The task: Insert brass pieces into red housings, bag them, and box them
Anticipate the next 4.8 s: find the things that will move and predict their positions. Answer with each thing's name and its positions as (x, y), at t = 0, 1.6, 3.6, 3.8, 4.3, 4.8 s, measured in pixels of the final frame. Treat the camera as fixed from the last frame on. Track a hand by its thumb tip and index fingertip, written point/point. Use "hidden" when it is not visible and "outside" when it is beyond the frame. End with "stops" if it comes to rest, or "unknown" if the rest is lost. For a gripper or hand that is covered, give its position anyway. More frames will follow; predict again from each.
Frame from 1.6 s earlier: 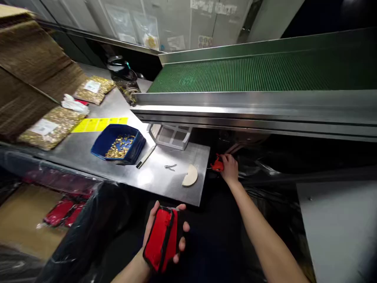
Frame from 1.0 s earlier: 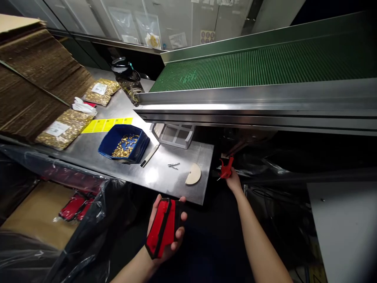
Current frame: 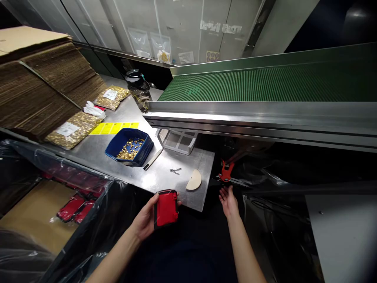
red and black plastic housing: (167, 208) (163, 182) stops
left hand: (161, 193)/(174, 195) (145, 215)/(150, 207) unknown

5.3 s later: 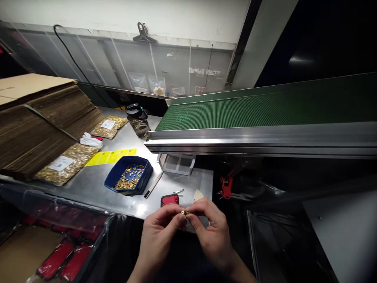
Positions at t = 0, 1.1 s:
left hand: (186, 215)/(185, 214) (204, 247)/(206, 254)
right hand: (189, 216)/(185, 214) (207, 247)/(205, 252)

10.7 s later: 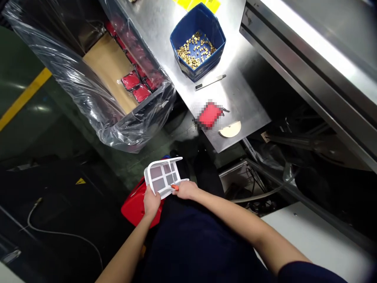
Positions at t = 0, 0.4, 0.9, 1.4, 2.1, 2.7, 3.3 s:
orange-handled cutters: (176, 187) (190, 184) (203, 181) (265, 144) (256, 144) (253, 147) (239, 158)
white mesh filter basket: (163, 176) (159, 182) (157, 183) (157, 179) (149, 191) (144, 192) (108, 193)
left hand: (159, 189)/(154, 185) (153, 195)/(148, 193) (153, 198)/(151, 195) (151, 195)/(149, 192) (140, 207)/(142, 207) (133, 209)/(136, 208) (101, 206)/(106, 204)
right hand: (174, 194)/(182, 190) (190, 190)/(196, 189) (203, 182)/(206, 178) (266, 143)/(262, 138) (254, 139)/(257, 135) (257, 141)/(259, 138) (175, 182)/(179, 178)

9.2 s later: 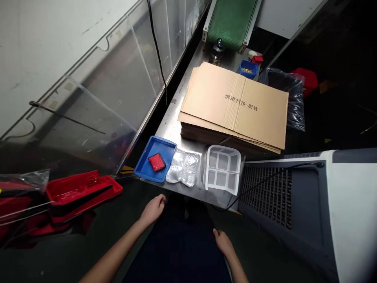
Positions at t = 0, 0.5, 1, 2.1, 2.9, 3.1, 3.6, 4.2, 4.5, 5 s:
bundle of clear plastic bags: (183, 168) (185, 166) (183, 180) (184, 195) (188, 176) stops
left hand: (162, 203)/(165, 202) (188, 169)/(186, 164) (188, 183)/(187, 180) (179, 196)/(175, 192) (199, 188)/(197, 185) (196, 187)/(193, 186) (198, 192)/(196, 189) (198, 188)/(195, 187) (197, 188)/(195, 187) (200, 192)/(201, 190)
right hand: (214, 228)/(214, 238) (207, 222)/(205, 225) (199, 214)/(197, 218) (192, 198)/(196, 200) (195, 207)/(195, 210) (198, 200)/(198, 201) (200, 191)/(201, 192) (197, 193)/(199, 190) (198, 190)/(198, 190) (193, 195)/(193, 190)

